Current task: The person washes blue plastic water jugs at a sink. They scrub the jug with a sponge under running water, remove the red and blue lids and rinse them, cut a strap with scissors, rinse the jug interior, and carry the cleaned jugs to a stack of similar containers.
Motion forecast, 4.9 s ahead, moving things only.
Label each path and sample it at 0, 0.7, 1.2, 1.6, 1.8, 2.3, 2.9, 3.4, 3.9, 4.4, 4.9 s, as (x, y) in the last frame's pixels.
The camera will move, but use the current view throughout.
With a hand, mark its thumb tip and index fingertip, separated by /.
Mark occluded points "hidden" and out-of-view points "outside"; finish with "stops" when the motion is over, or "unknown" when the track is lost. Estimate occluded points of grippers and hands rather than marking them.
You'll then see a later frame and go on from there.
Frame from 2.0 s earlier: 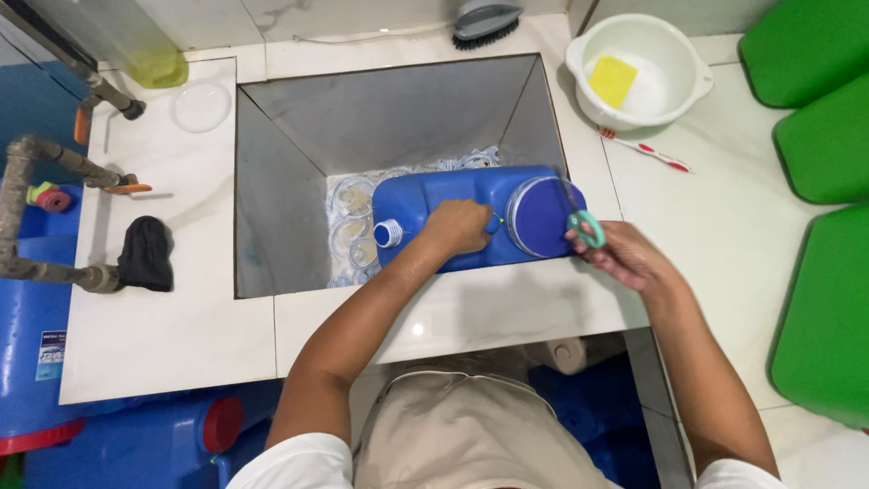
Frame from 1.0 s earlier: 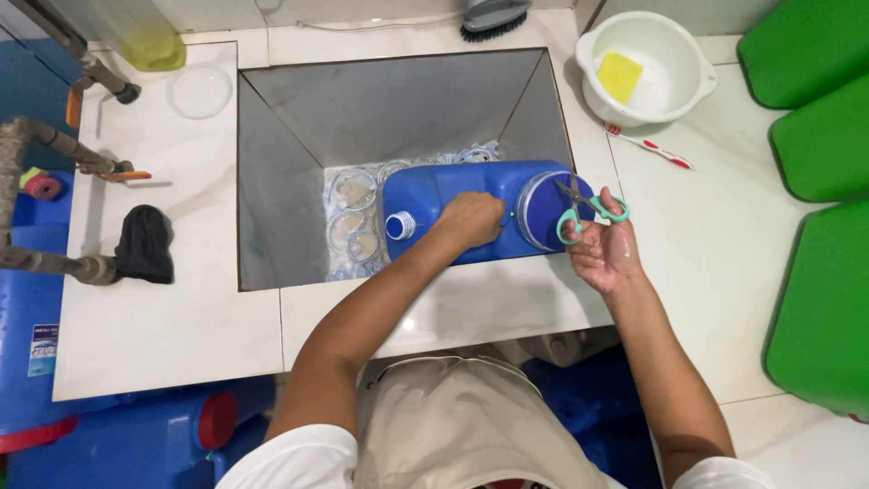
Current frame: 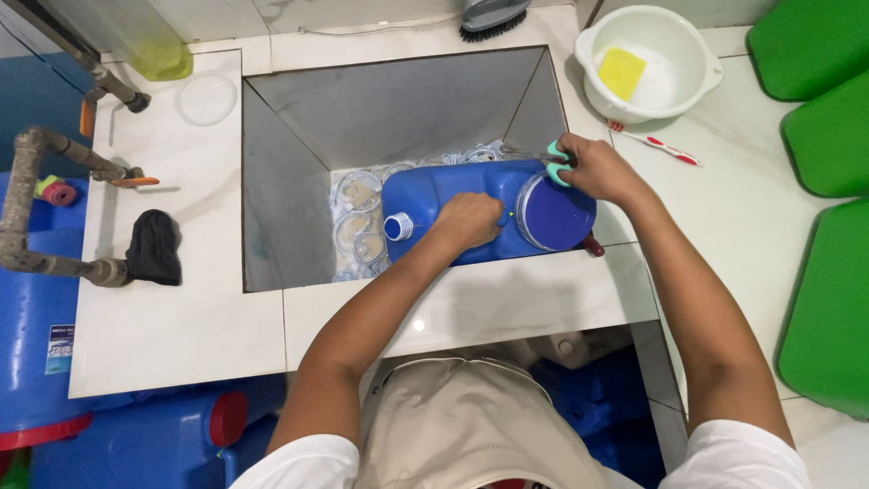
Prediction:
blue plastic water jug: (482, 211) (483, 214) (487, 213) (486, 214) (484, 212) (443, 168) (402, 171) (415, 173) (437, 181) (487, 189) (481, 192)
scissors with teal handles: (549, 159) (492, 137) (531, 163) (487, 175) (484, 173) (436, 99) (515, 118) (440, 147) (508, 85) (528, 123) (542, 140)
round dark blue lid: (559, 212) (554, 214) (559, 211) (557, 214) (552, 209) (490, 85) (363, 78) (435, 83) (486, 114) (566, 162) (559, 174)
left hand: (496, 230)/(488, 221) (497, 232)/(493, 225) (502, 233)/(498, 226) (503, 229)/(498, 224) (501, 223)/(497, 219) (459, 155)/(451, 152) (374, 143)/(356, 149) (420, 152)/(401, 153) (457, 169)/(445, 160) (506, 193)/(498, 186) (503, 198)/(493, 190)
right hand: (562, 175)/(563, 154) (505, 148)/(504, 132) (540, 177)/(536, 173) (512, 180)/(507, 165) (510, 174)/(501, 161) (441, 118)/(440, 102) (518, 137)/(523, 121) (454, 137)/(445, 128) (474, 99)/(515, 81) (518, 127)/(553, 121) (518, 171)/(567, 130)

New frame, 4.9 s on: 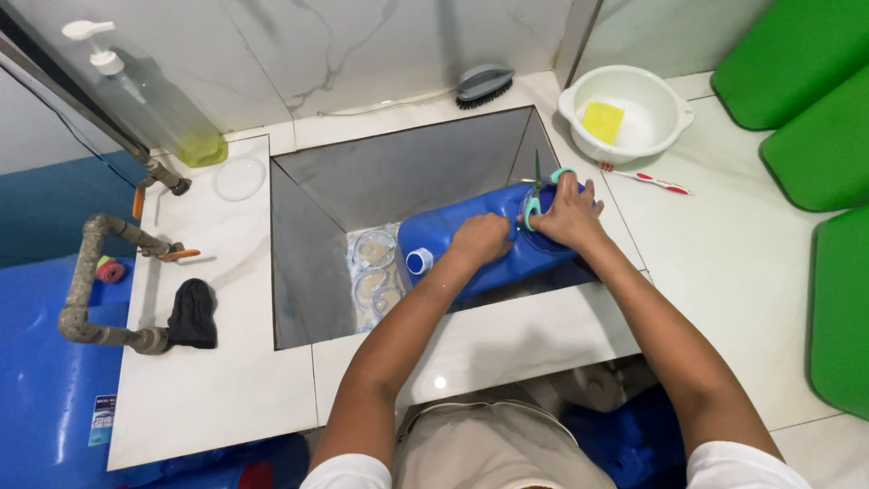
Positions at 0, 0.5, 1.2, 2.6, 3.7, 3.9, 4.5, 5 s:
blue plastic water jug: (489, 240) (495, 252) (493, 258) (404, 225) (420, 215) (423, 214) (417, 219) (412, 218)
scissors with teal handles: (539, 189) (607, 166) (529, 140) (501, 267) (482, 228) (472, 239) (514, 219) (500, 214)
round dark blue lid: (558, 217) (590, 202) (492, 174) (632, 220) stops
left hand: (509, 244)/(499, 238) (533, 255)/(513, 233) (489, 170)/(488, 179) (404, 178)/(405, 183) (431, 182)/(433, 188) (435, 182)/(437, 188) (421, 183)/(423, 187) (413, 181)/(417, 187)
right hand: (520, 218)/(560, 178) (571, 214)/(589, 163) (500, 161)/(504, 141) (505, 255)/(495, 292) (487, 243)/(488, 223) (484, 248)/(486, 232) (499, 219)/(504, 212) (488, 222)/(493, 215)

